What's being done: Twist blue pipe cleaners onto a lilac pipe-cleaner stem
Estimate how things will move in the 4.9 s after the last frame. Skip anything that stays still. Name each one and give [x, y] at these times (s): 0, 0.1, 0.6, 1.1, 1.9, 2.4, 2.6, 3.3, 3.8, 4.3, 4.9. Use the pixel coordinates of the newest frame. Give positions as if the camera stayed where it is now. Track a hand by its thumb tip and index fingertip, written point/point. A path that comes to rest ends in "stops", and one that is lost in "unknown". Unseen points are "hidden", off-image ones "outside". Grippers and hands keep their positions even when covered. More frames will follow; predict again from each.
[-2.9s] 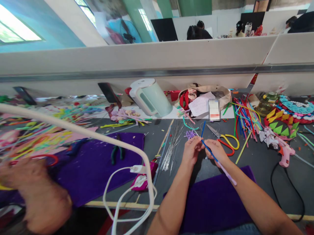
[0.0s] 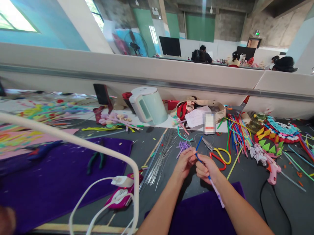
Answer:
blue and lilac pipe-cleaner stem: [209, 177] [209, 177] [211, 185] [211, 177] [209, 178] [206, 180] [211, 175] [211, 185] [214, 171] [211, 182] [213, 174]
right hand: [198, 155]/[193, 160] [198, 155]/[194, 160] [198, 157]/[196, 162] [199, 154]/[198, 162] [197, 155]/[197, 161] [197, 156]/[196, 163] [199, 153]/[197, 160] [200, 158]/[200, 161] [200, 154]/[197, 161] [198, 156]/[197, 165] [201, 153]/[197, 161]

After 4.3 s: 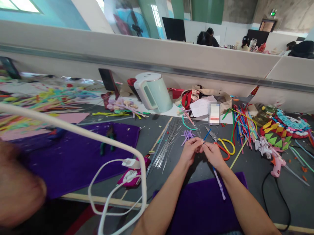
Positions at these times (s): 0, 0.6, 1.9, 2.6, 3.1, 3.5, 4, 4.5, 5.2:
blue and lilac pipe-cleaner stem: [214, 170] [217, 163] [214, 165] [214, 165] [214, 171] [213, 171] [216, 165] [216, 175] [215, 169]

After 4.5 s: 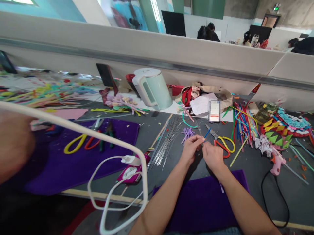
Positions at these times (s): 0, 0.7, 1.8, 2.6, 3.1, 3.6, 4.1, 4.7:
blue and lilac pipe-cleaner stem: [216, 173] [215, 167] [214, 169] [215, 165] [210, 171] [218, 162] [217, 175] [217, 163]
right hand: [204, 145]/[204, 148] [202, 141]/[199, 151] [201, 143]/[197, 152] [203, 142]/[200, 151] [201, 145]/[200, 151] [204, 142]/[201, 150] [204, 145]/[204, 148] [204, 142]/[201, 147]

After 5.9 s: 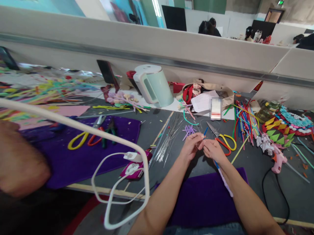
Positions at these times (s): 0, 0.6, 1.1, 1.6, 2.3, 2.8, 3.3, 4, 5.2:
blue and lilac pipe-cleaner stem: [216, 164] [217, 163] [217, 166] [218, 163] [218, 173] [219, 163] [218, 174] [217, 164] [216, 171]

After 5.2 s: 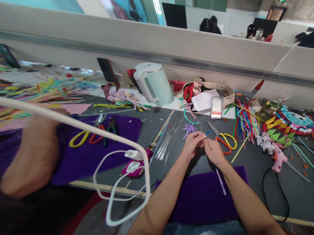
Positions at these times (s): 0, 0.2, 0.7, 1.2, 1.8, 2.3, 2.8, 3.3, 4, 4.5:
blue and lilac pipe-cleaner stem: [216, 170] [216, 170] [217, 164] [215, 164] [217, 166] [219, 161] [217, 164] [219, 163] [216, 172] [218, 164]

